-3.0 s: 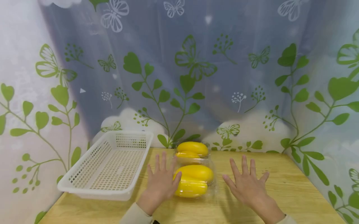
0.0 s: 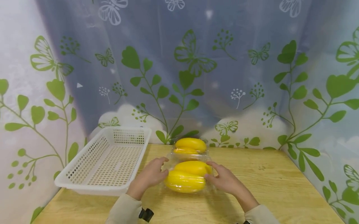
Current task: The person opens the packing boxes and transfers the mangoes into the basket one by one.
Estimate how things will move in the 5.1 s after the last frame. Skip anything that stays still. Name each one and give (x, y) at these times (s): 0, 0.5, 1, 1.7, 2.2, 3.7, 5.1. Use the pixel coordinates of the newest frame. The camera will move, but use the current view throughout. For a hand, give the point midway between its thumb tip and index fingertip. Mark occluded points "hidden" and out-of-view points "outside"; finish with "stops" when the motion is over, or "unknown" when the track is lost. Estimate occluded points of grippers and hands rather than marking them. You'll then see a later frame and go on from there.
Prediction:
clear plastic clamshell box: (189, 177) (189, 178) (192, 179) (197, 182) stops
yellow mango: (186, 184) (186, 184) (189, 186) (194, 188) stops
left hand: (170, 163) (170, 164) (173, 165) (178, 168) (180, 169) (180, 170) (177, 176)
right hand: (204, 166) (203, 166) (207, 167) (212, 171) (214, 171) (206, 177) (208, 180)

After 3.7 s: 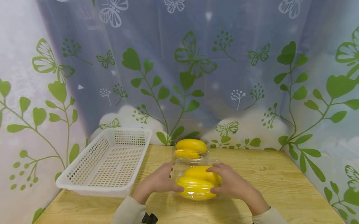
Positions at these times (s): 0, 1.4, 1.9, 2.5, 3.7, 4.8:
left hand: (180, 171) (178, 177) (178, 177) (177, 177) (176, 176) (177, 179)
right hand: (207, 178) (208, 181) (210, 181) (210, 181) (215, 177) (218, 168)

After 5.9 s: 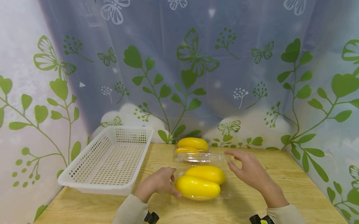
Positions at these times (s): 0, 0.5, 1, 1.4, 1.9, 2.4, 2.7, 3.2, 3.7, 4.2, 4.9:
right hand: (223, 155) (224, 151) (229, 148) (231, 149) (230, 150) (229, 150) (226, 158) (225, 169) (224, 171) stops

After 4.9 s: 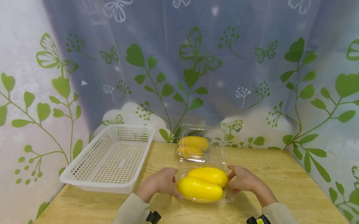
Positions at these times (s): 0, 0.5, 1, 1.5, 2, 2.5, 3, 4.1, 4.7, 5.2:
left hand: (180, 180) (180, 182) (180, 182) (180, 181) (181, 180) (184, 180) (189, 180) stops

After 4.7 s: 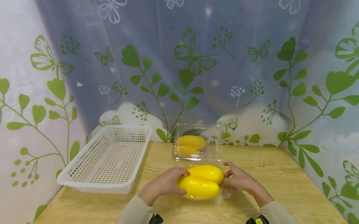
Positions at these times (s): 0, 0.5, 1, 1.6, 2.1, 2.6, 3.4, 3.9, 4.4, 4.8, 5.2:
left hand: (188, 181) (187, 181) (188, 180) (189, 179) (189, 180) (190, 180) (192, 181) (193, 182) (196, 180) (195, 178) (192, 177)

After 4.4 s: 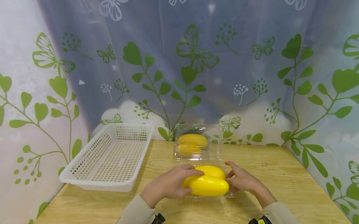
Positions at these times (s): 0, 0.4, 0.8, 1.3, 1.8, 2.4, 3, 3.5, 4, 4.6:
yellow mango: (206, 185) (204, 183) (202, 182) (196, 180) (192, 177) (185, 171) (179, 167) (176, 165) stops
left hand: (198, 179) (197, 177) (194, 176) (189, 174) (185, 172) (179, 167) (174, 163) (170, 162) stops

